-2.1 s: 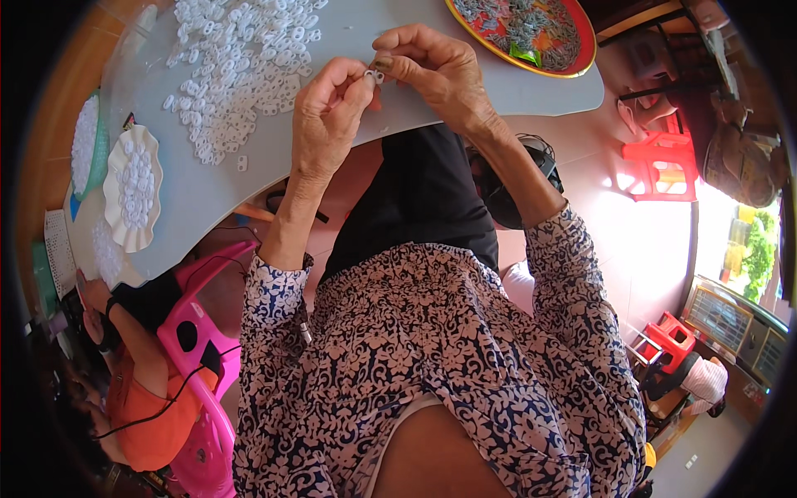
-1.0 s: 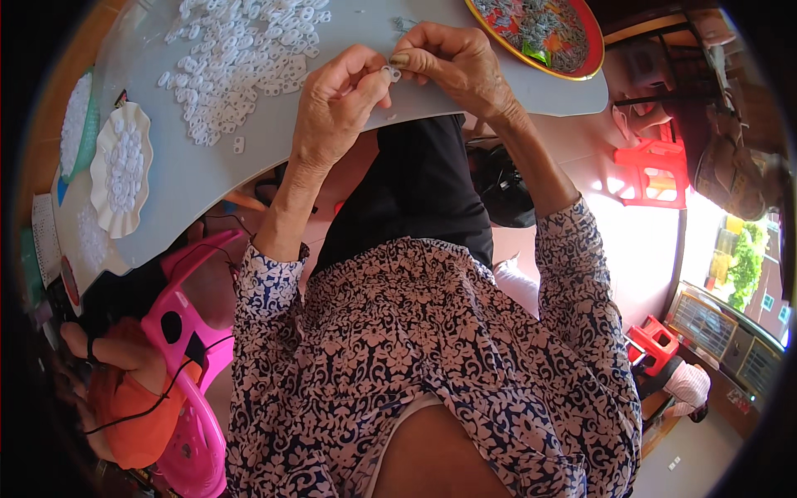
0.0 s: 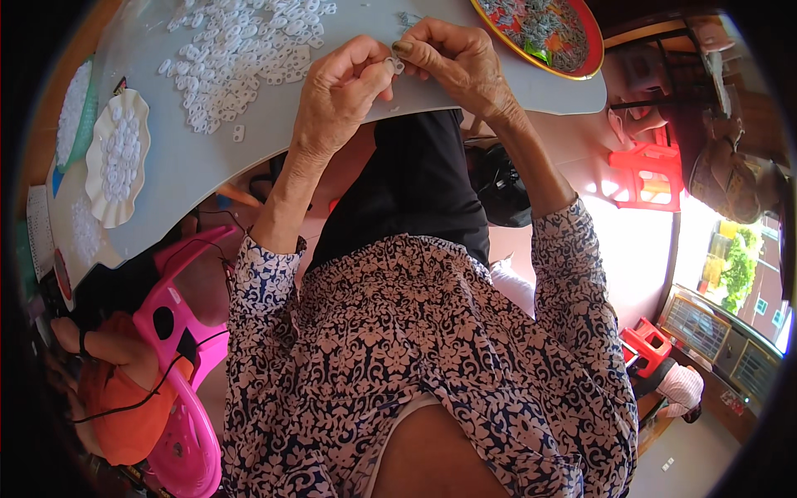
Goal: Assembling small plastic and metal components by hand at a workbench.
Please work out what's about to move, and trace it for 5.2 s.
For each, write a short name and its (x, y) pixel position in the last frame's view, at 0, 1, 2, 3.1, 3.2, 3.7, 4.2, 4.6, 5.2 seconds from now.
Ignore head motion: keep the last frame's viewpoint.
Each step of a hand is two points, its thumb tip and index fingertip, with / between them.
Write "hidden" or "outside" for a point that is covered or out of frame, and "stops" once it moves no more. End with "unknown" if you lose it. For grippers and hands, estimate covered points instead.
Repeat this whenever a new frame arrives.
small white plastic piece with holes: (395, 65) (397, 61) (400, 55) (397, 49) (402, 46) hidden hidden hidden (398, 38)
small white plastic cover piece: hidden hidden hidden hidden hidden hidden (317, 31) (329, 30) (349, 30)
left hand: (390, 63)/(390, 71) (392, 60)/(393, 66) (395, 53)/(395, 58) (387, 53)/(391, 54) (375, 53)/(377, 53) (283, 34)/(290, 23) (303, 41)/(315, 27) (266, 25)/(269, 17) (338, 27)/(348, 26)

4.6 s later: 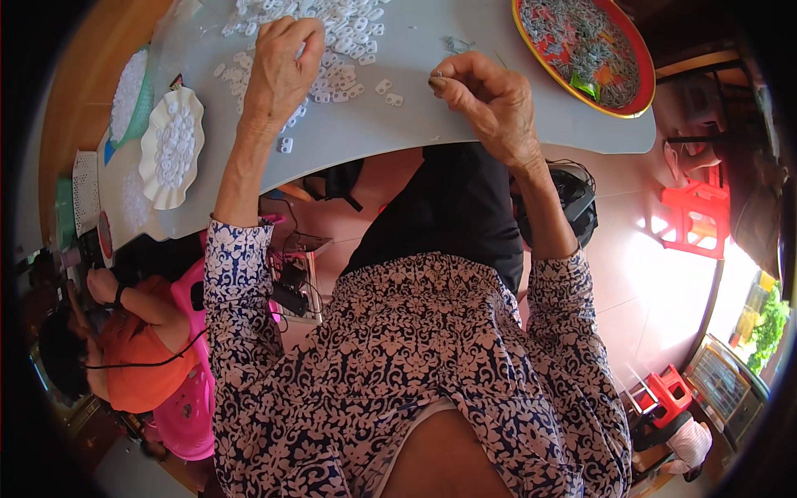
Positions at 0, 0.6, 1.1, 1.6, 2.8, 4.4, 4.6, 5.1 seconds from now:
small white plastic cover piece: (378, 48) (396, 50) (428, 64) (421, 50) (433, 53) (443, 50) (442, 58) (439, 68)
left hand: (317, 38)/(320, 31) (384, 48)/(395, 46) (428, 65)/(438, 65) (409, 45)/(423, 42) (426, 49)/(423, 64) (433, 48)/(433, 60) (429, 50)/(427, 61) (429, 59)/(424, 76)
right hand: (435, 84)/(438, 80) (451, 65)/(443, 64) (457, 58)/(444, 58) (451, 66)/(442, 55) (451, 72)/(449, 48) (449, 67)/(448, 41) (431, 82)/(439, 51) (427, 86)/(440, 70)

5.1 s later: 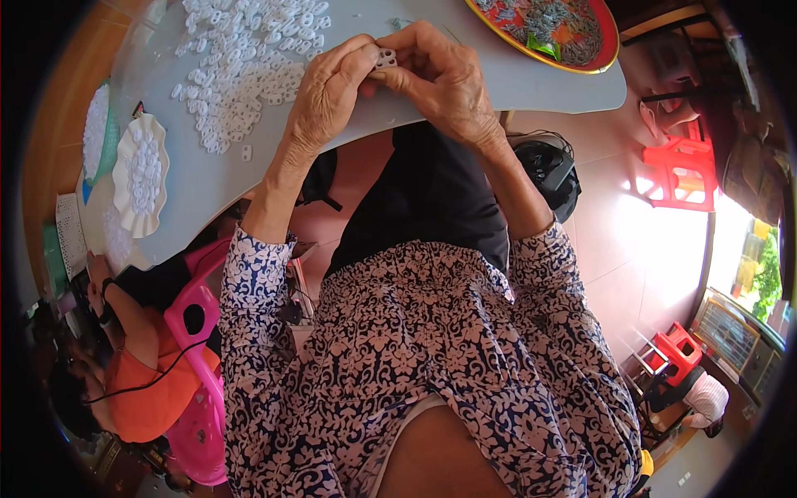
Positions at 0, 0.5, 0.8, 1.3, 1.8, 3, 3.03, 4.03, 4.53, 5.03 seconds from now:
small white plastic piece with holes: hidden hidden hidden hidden hidden (327, 28) (321, 32) (362, 41) (355, 58) (365, 53)
left hand: (373, 46)/(373, 65) (371, 52)/(375, 64) (375, 58)/(377, 69) (371, 47)/(375, 64) (370, 60)/(374, 68) (322, 50)/(344, 62) (310, 46)/(334, 56) (346, 39)/(363, 39) (344, 56)/(356, 64) (351, 53)/(365, 60)
right hand: (375, 74)/(388, 55) (376, 78)/(390, 61) (380, 82)/(394, 69) (394, 58)/(385, 52) (395, 56)/(389, 49) (336, 19)/(333, 14) (332, 24)/(328, 19) (362, 35)/(366, 38) outside (422, 11)/(424, 7)

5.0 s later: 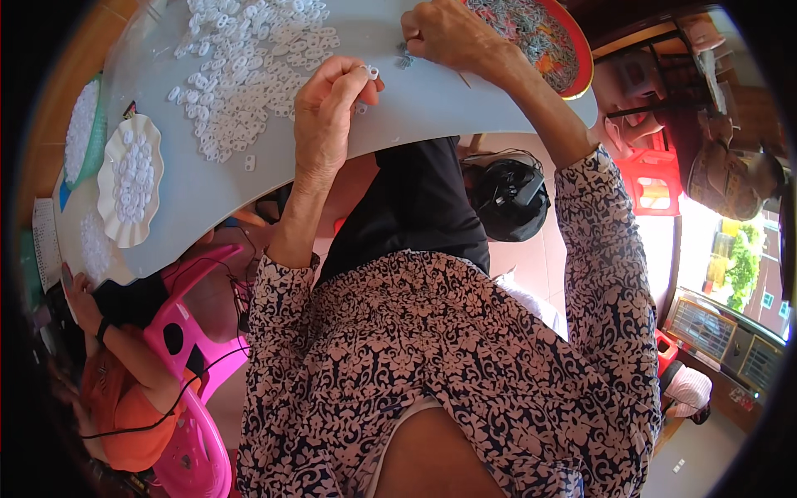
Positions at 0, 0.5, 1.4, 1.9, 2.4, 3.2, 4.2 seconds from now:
small white plastic piece with holes: (371, 72) (367, 69) (372, 75) (387, 88) (390, 95) (393, 81) (393, 72)
tiny metal spring: hidden (410, 36) (388, 48) (389, 75) (392, 84) (392, 74) hidden
left hand: (358, 70)/(369, 79) (355, 67)/(365, 77) (360, 72)/(371, 78) (379, 82)/(383, 93) (384, 89)/(386, 99) (388, 80)/(390, 82) (344, 82)/(345, 77)
right hand: (418, 35)/(420, 31) (420, 37)/(422, 33) (398, 58)/(399, 55) (398, 75)/(392, 65) (399, 86)/(396, 70) (400, 66)/(395, 78) (398, 71)/(396, 76)

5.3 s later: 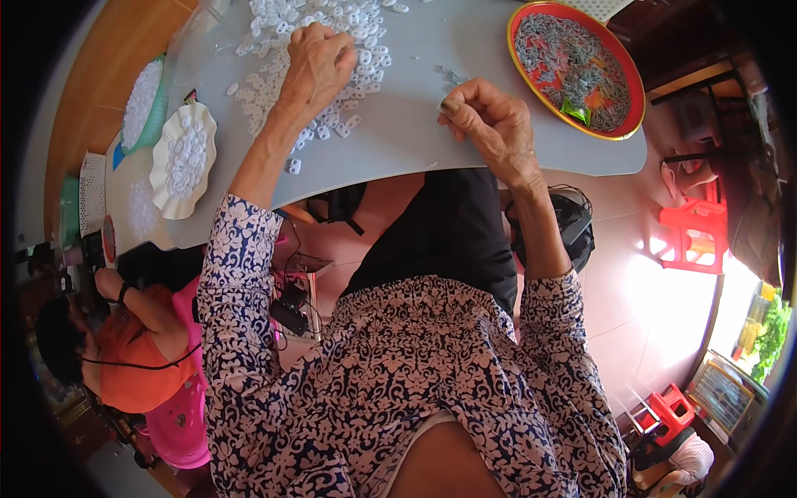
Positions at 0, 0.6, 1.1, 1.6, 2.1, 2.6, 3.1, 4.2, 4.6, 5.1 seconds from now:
small white plastic piece with holes: hidden (443, 103) (454, 91) (457, 87) (453, 94) (445, 96) (447, 97) (444, 99) (449, 104) (447, 109)
small white plastic cover piece: hidden (412, 76) (442, 95) (443, 80) (444, 90) (440, 83) (449, 85) (445, 90) (448, 100) (448, 106)
left hand: (348, 54)/(349, 48) (404, 73)/(414, 70) (432, 95)/(434, 81) (434, 81)/(437, 67) (435, 86)/(438, 108) (427, 76)/(440, 87) (439, 83)/(439, 96) (430, 82)/(431, 102) (439, 98)/(436, 107) (438, 106)/(434, 110)
right hand: (448, 105)/(449, 112) (455, 99)/(449, 101) (463, 90)/(453, 86) (468, 85)/(457, 83) (465, 92)/(455, 86) (456, 95)/(452, 86) (458, 97)/(456, 78) (445, 106)/(444, 85) (439, 116)/(448, 98) (442, 116)/(452, 105)

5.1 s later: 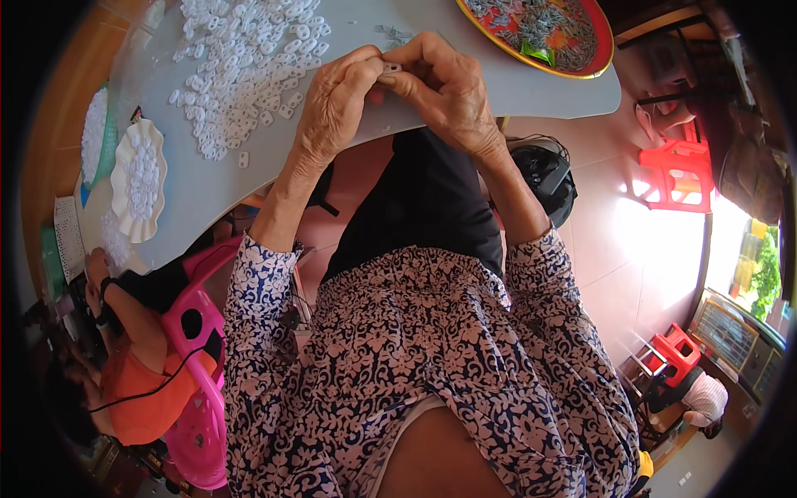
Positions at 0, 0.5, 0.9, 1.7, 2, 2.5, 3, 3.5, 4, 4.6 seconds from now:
small white plastic piece with holes: hidden hidden hidden hidden hidden (337, 44) (351, 48) (368, 54) hidden hidden
left hand: (379, 68)/(377, 72) (386, 67)/(385, 79) (349, 66)/(374, 87) (325, 61)/(361, 81) (332, 60)/(363, 75) (344, 58)/(365, 74) (355, 50)/(367, 83) (359, 62)/(371, 82) (348, 56)/(366, 64) (308, 81)/(323, 82)
right hand: (386, 77)/(395, 64) (405, 43)/(399, 40) unknown

